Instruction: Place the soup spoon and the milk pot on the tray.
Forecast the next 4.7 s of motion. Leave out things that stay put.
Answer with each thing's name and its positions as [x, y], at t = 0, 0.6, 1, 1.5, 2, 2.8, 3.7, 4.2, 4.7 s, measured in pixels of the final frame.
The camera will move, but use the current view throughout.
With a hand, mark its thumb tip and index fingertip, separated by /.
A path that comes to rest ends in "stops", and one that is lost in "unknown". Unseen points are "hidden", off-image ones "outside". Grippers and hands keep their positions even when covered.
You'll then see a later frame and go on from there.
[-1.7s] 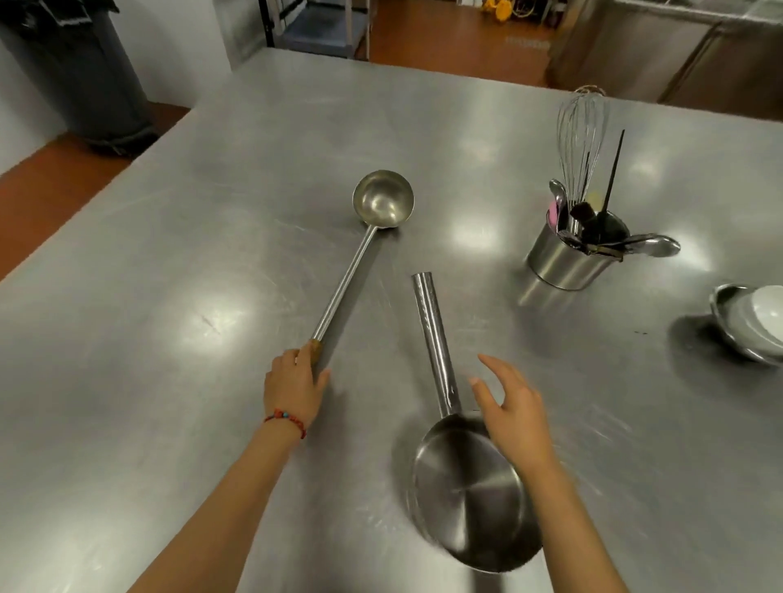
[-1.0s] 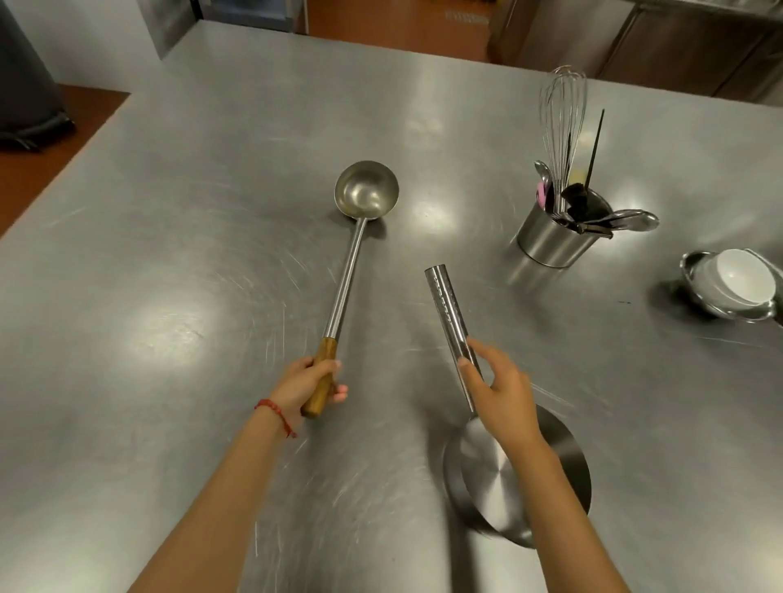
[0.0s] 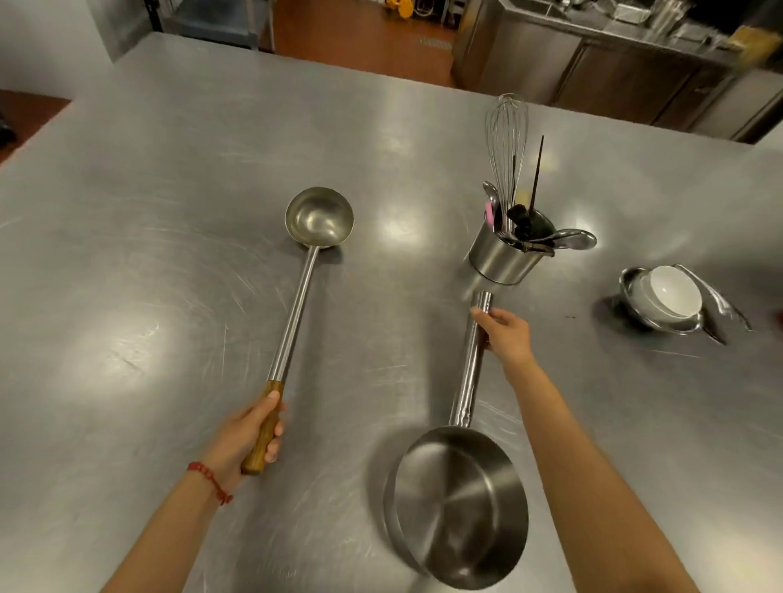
steel soup ladle with wooden handle: [300, 303] [306, 339] [312, 385] [329, 491] [322, 525] [261, 586] hidden hidden hidden
steel milk pot with long handle: [459, 481] [455, 477] [449, 481] [459, 521] [462, 536] [395, 507] hidden hidden hidden
left hand: [278, 390]/[290, 407] [284, 427]/[296, 448] [288, 485]/[299, 511] outside outside outside unknown
right hand: [470, 312]/[472, 316] [626, 466]/[639, 484] [639, 579]/[644, 581] outside outside outside outside unknown

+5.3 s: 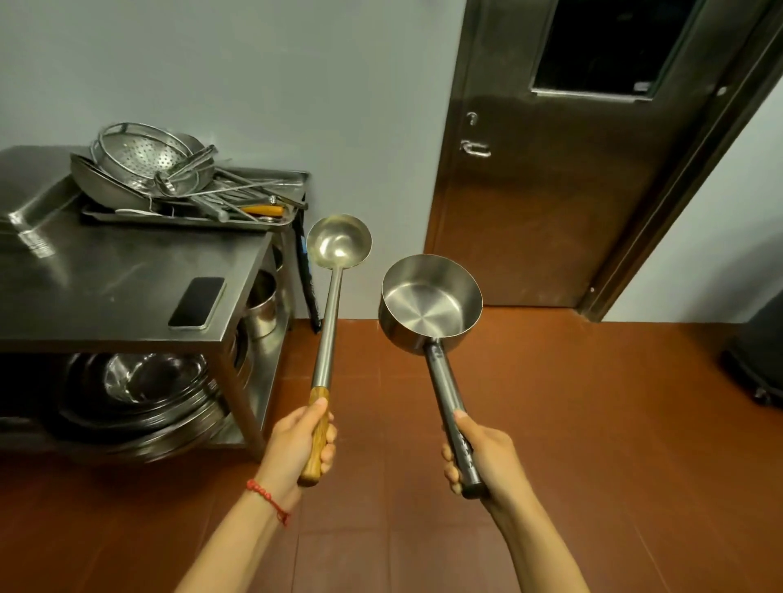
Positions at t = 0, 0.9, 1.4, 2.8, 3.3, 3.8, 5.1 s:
steel soup ladle with wooden handle: [330, 320] [329, 146] [267, 109] [238, 120] [235, 123] [236, 122] [251, 128]
steel milk pot with long handle: [431, 314] [367, 152] [305, 125] [279, 135] [282, 137] [285, 145] [304, 136]
left hand: [329, 398]/[334, 418] [325, 217]/[334, 222] [272, 172]/[280, 176] [245, 173]/[254, 177] [248, 176]/[254, 182] [251, 175]/[253, 179] [296, 224]/[274, 227]
right hand: [449, 411]/[445, 442] [391, 203]/[395, 217] [334, 167]/[338, 178] [310, 170]/[315, 180] [311, 175]/[317, 182] [311, 179]/[317, 189] [303, 186]/[286, 182]

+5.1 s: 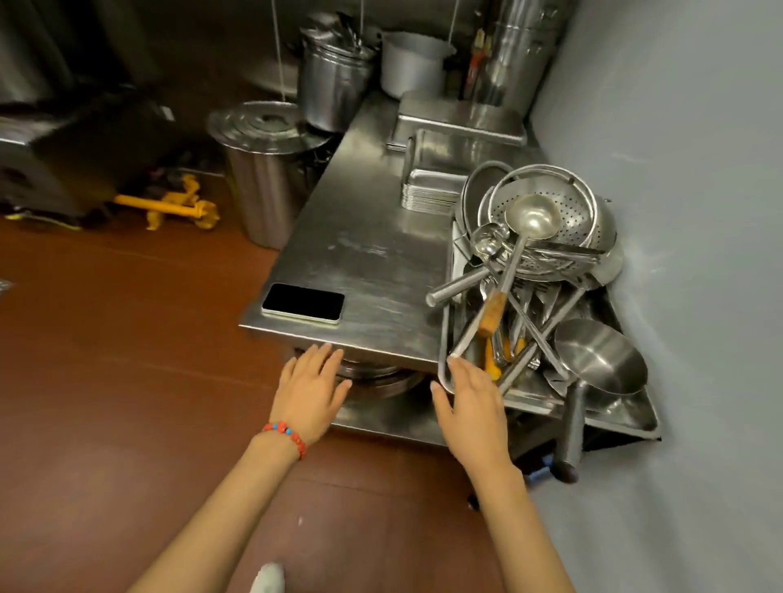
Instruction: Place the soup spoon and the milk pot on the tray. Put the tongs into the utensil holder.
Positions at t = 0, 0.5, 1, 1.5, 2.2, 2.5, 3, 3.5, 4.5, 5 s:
left hand: [347, 376]/[340, 343] outside outside outside outside outside outside outside outside outside
right hand: [434, 379]/[448, 352] [102, 334]/[117, 303] outside outside outside outside outside outside outside unknown

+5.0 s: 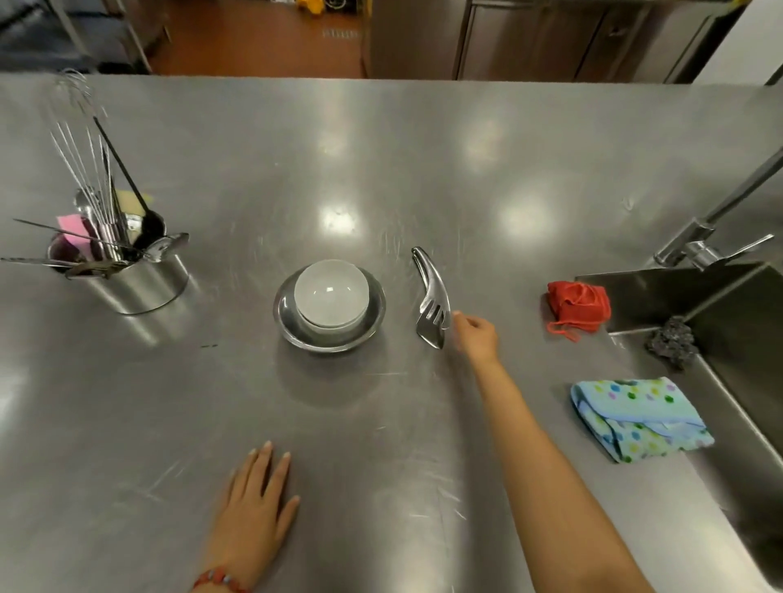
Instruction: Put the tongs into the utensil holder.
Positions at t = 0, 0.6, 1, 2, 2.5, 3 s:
curved steel tongs: [433, 293] [438, 299] [426, 312] [123, 217] [131, 203] [135, 200]
left hand: [295, 471]/[282, 472] [295, 474]/[291, 430] [292, 482]/[276, 488] outside/[35, 515] outside/[35, 501] outside/[39, 496]
right hand: [452, 316]/[445, 334] [438, 315]/[437, 319] [436, 340]/[427, 341] [89, 231]/[93, 240] [102, 196]/[120, 198] [106, 176]/[109, 173]

